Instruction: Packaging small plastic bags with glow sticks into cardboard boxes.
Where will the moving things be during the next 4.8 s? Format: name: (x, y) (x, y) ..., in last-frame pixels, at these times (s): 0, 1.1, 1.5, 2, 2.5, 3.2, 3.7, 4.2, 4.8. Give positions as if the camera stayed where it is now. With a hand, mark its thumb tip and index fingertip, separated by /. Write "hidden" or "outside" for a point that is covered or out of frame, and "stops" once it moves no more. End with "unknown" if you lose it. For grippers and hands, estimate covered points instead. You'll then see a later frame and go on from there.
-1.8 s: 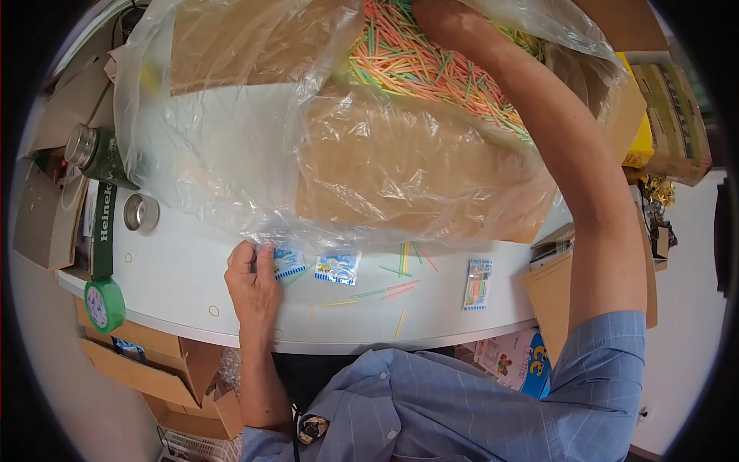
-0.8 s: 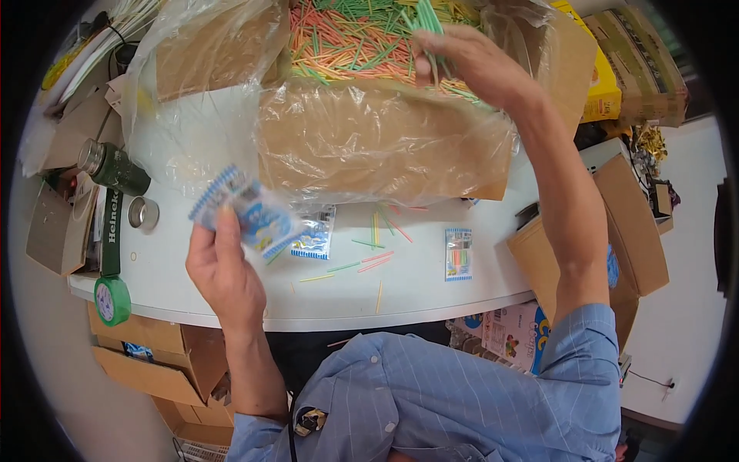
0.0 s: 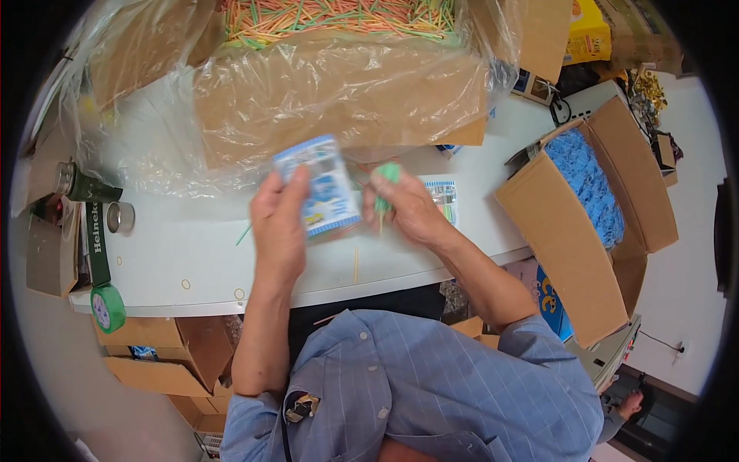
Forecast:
small blue-and-clear plastic bag: (316, 186) (334, 237) (342, 253) (364, 281) (364, 280) (350, 258) stops
bunch of green glow sticks: (386, 185) (404, 186) (400, 191) (386, 226) (387, 223) (372, 215) (372, 209) (378, 204) (379, 207)
left hand: (304, 173)/(317, 166) (330, 227)/(335, 221) (336, 240)/(341, 241) (364, 268)/(370, 268) (365, 268)/(368, 268) (344, 245)/(343, 239) stops
right hand: (374, 179)/(366, 190) (422, 159)/(415, 154) (416, 160)/(408, 155) (407, 197)/(397, 189) (404, 195)/(394, 190) (388, 186)/(379, 186) (377, 190)/(373, 184) (390, 185)/(384, 177) (391, 189)/(386, 179)

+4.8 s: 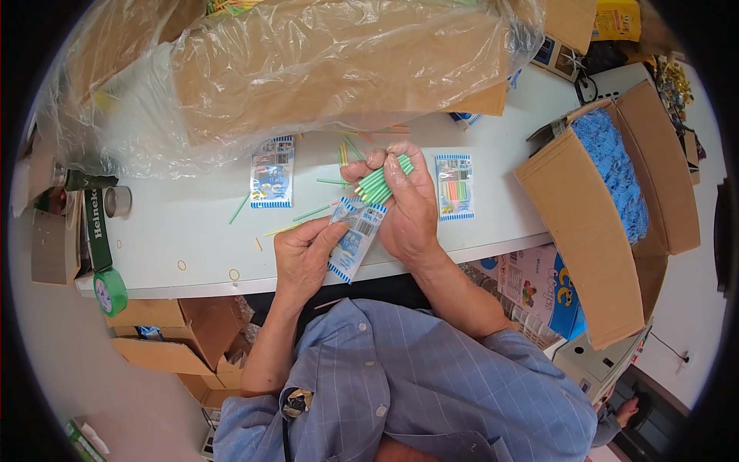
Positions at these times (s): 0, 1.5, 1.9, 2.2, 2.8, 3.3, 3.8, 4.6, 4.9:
small blue-and-clear plastic bag: (352, 238) (367, 207) (449, 179) stops
small blue-and-clear plastic bag: (273, 172) (273, 172) (279, 172) (282, 174) (280, 183) (279, 186) (247, 186) (250, 180) (250, 180)
bunch of green glow sticks: (380, 182) (359, 214) (449, 183) stops
left hand: (342, 226)/(345, 218) (340, 212)/(330, 203) (276, 177)/(248, 168) (266, 175)/(257, 174) (255, 177)/(252, 176) (251, 183)/(251, 182) (238, 197)/(221, 190) (312, 163)/(352, 157) (305, 178)/(341, 165)
right hand: (394, 162)/(389, 151) (362, 213)/(362, 196) (453, 164)/(465, 145) (483, 129)/(491, 119) outside outside outside (335, 217)/(332, 229) (330, 209)/(323, 217)

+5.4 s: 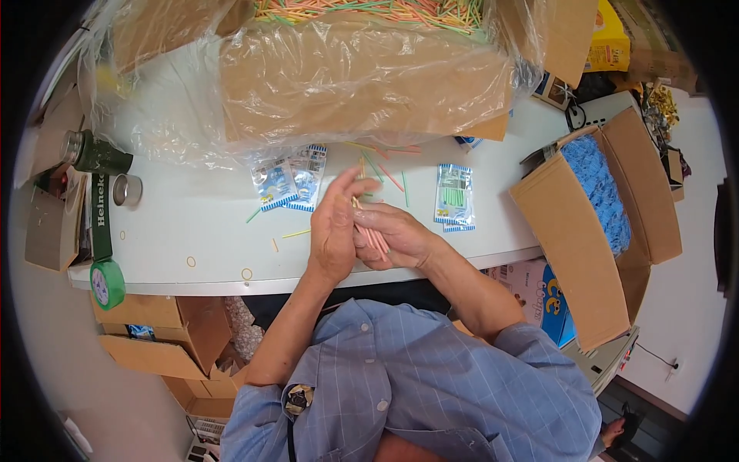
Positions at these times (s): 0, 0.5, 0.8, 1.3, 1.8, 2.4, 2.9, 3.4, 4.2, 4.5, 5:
small blue-and-clear plastic bag: (275, 181) (275, 181) (275, 181) (275, 181) (276, 183) (280, 179) (273, 190) (334, 218) (340, 228) (353, 233) (361, 243)
bunch of pink and green glow sticks: (371, 236) (394, 188) (395, 191) (392, 197) (394, 203) (391, 205) (401, 195) (390, 186) stops
left hand: (343, 199)/(356, 171) (308, 222)/(284, 198) (249, 188)/(231, 180) (392, 210)/(393, 177) (274, 180)/(239, 178) (256, 166)/(252, 164) (262, 180)/(267, 181) (329, 209)/(331, 208) (331, 219)/(335, 218) (339, 228)/(341, 224) (350, 235)/(357, 235)
right hand: (356, 205)/(350, 224) (382, 188)/(384, 175) (378, 193)/(381, 184) (378, 198)/(377, 183) (379, 202)/(380, 194) (381, 201)/(378, 195) (412, 168)/(404, 164) (407, 157)/(402, 150) (407, 152)/(402, 152) (409, 151)/(405, 149) (411, 155)/(403, 144)

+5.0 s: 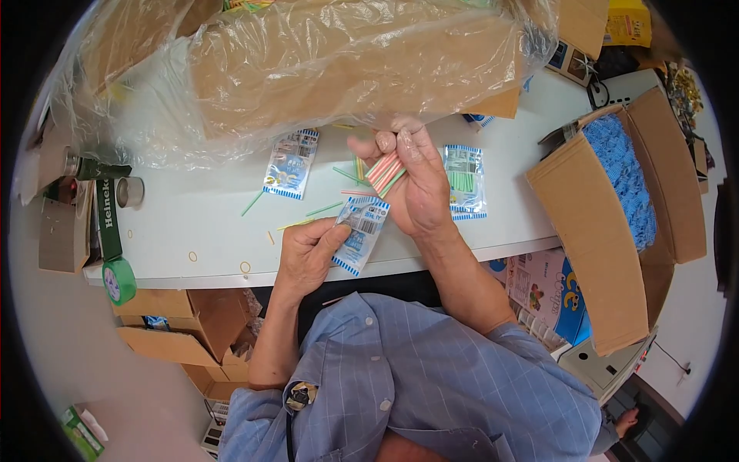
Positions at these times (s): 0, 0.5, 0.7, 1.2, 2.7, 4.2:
small blue-and-clear plastic bag: (358, 234) (357, 228) (358, 227) (337, 222) (456, 181) (456, 181)
small blue-and-clear plastic bag: (291, 163) (291, 163) (291, 163) (291, 163) (271, 178) (228, 185)
bunch of pink and green glow sticks: (386, 173) (377, 186) (370, 188) (339, 220) (451, 185) (451, 185)
left hand: (345, 227)/(355, 225) (345, 222)/(355, 216) (345, 221)/(355, 215) (328, 210)/(328, 196) (265, 169)/(260, 169) (337, 201)/(339, 172)
right hand: (405, 138)/(395, 126) (394, 151)/(383, 141) (381, 156)/(366, 149) (346, 212)/(333, 181) outside (361, 223)/(362, 238)

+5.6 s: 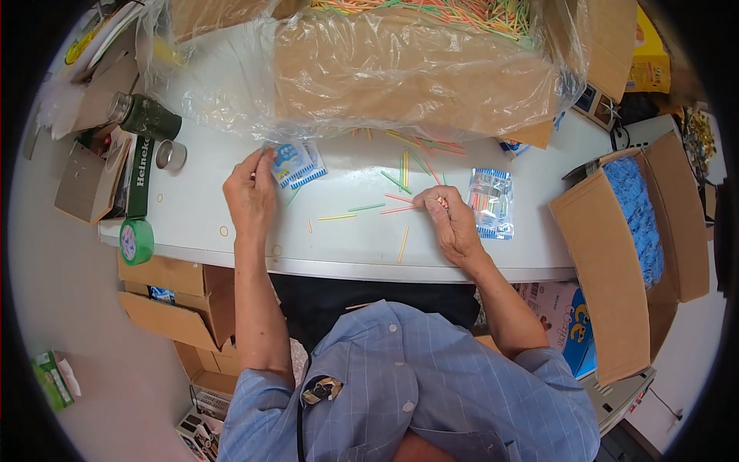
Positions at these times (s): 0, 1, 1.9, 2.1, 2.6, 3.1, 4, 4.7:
small blue-and-clear plastic bag: (289, 161) (368, 233) (398, 237) (395, 241) (352, 222) (359, 228) (376, 238) (391, 214)
bunch of mostly pink glow sticks: (442, 203) (449, 196) (414, 199) (395, 198) (349, 197) (360, 202) (373, 209) (388, 216)
few yellow and green glow sticks: hidden hidden (408, 163) (408, 163) (406, 168) (402, 149) (388, 195) (390, 214)
left hand: (267, 154)/(269, 156) (362, 227)/(366, 228) (396, 232)/(399, 217) (395, 233)/(398, 217) (349, 215)/(351, 203) (354, 219)/(356, 206) (373, 229)/(374, 214) (375, 204)/(376, 194)
right hand: (431, 202)/(427, 200) (468, 172)/(452, 172) (426, 188)/(399, 185) (414, 203)/(390, 188) (410, 168)/(423, 158) (410, 165)/(416, 153) (388, 207)/(382, 199) (404, 210)/(397, 197)

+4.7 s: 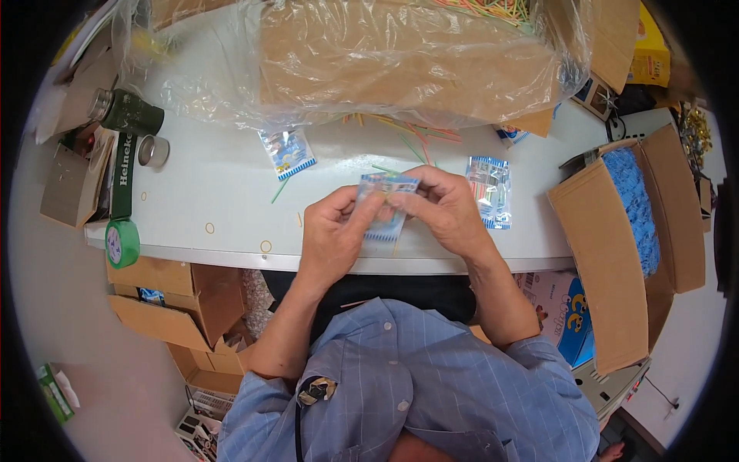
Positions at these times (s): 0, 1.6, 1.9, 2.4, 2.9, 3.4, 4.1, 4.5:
small blue-and-clear plastic bag: (385, 206) (478, 194) stops
bunch of mostly pink glow sticks: (382, 208) (470, 197) stops
bunch of green, yellow and pink glow sticks: hidden outside outside outside outside (399, 157) (386, 186) (357, 152)
left hand: (369, 196)/(369, 186) (282, 159)/(268, 140) (280, 158)/(267, 138) (286, 161)/(269, 142) (332, 137)/(276, 85) (409, 186)/(410, 199) (392, 206)/(391, 224) (283, 149)/(254, 145)
right hand: (400, 202)/(392, 189) outside outside outside outside (392, 169)/(395, 162) (375, 202)/(354, 185) (349, 157)/(345, 154)

